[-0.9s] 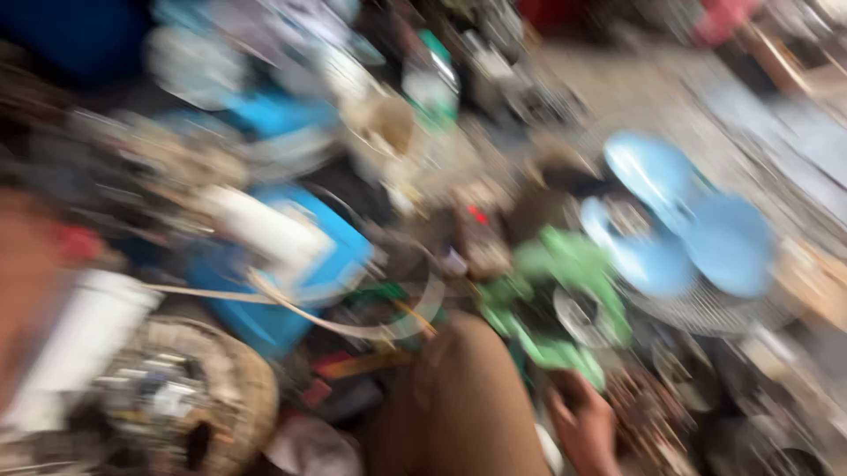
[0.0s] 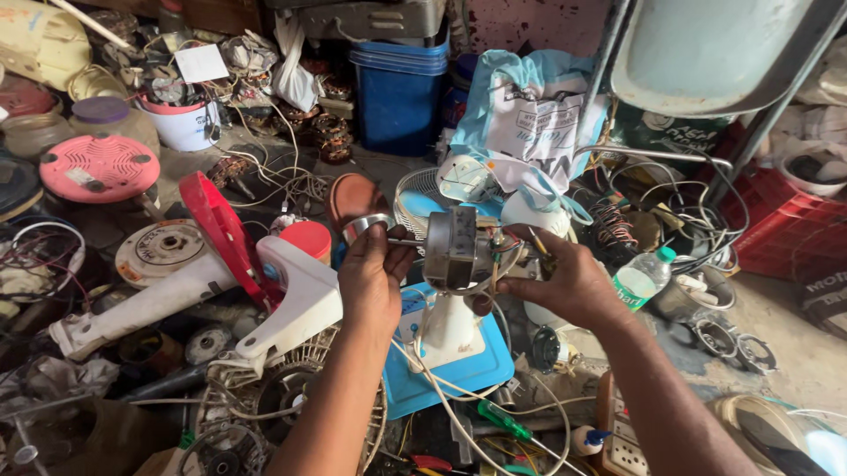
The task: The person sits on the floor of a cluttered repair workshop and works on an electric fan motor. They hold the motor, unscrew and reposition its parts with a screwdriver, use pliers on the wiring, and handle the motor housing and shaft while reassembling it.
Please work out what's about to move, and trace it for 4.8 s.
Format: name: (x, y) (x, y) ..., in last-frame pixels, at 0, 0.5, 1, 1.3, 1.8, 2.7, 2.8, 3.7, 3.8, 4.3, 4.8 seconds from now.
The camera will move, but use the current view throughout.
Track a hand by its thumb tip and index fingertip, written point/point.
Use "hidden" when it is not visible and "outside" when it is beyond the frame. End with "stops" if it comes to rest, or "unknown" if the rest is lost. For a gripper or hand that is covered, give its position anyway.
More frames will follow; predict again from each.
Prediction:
metal fan motor on white and blue stand: (459, 249) (468, 233) (464, 224) (452, 230) (426, 241) (424, 233) (422, 223) (428, 221) (433, 225) (445, 224) (457, 224)
small yellow screwdriver: (543, 251) (561, 235) (559, 232) (552, 235) (543, 305) (490, 384) (494, 375) (508, 264) (500, 266) (465, 280) (477, 276)
left hand: (374, 232)/(382, 226) (369, 217)/(386, 220) (364, 233)/(367, 214) (359, 221)/(369, 220) (346, 241)/(351, 233) (363, 291)/(368, 275) (383, 317)/(396, 288) (432, 251)/(419, 193) (426, 251)/(426, 195) (404, 238)/(439, 205) (406, 238)/(440, 205)
right hand: (499, 291)/(508, 228) (516, 278)/(521, 216) (512, 271)/(519, 211) (507, 273)/(516, 209) (507, 295)/(520, 272) (472, 378)/(475, 359) (474, 364)/(478, 346) (489, 254)/(480, 288) (476, 273)/(472, 293) (440, 279)/(460, 272) (455, 268)/(466, 258)

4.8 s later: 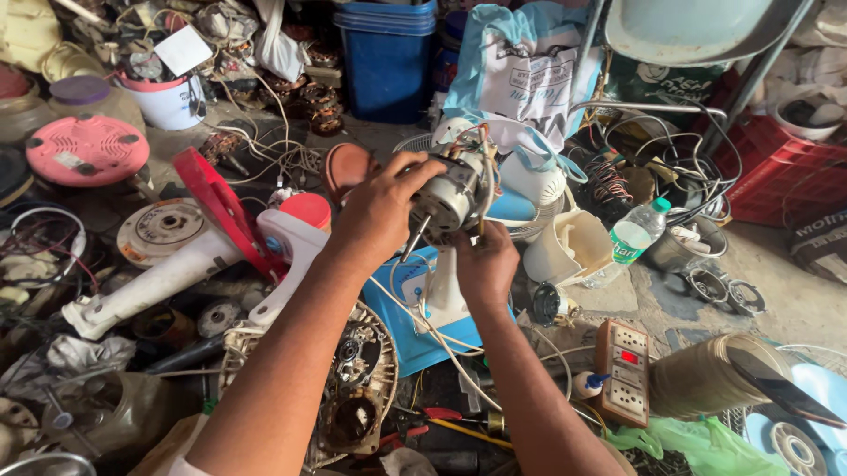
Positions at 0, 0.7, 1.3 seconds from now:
metal fan motor on white and blue stand: (454, 189) (449, 187) (433, 189)
left hand: (406, 203)/(439, 168) (402, 247)/(394, 232) (448, 250)/(443, 247)

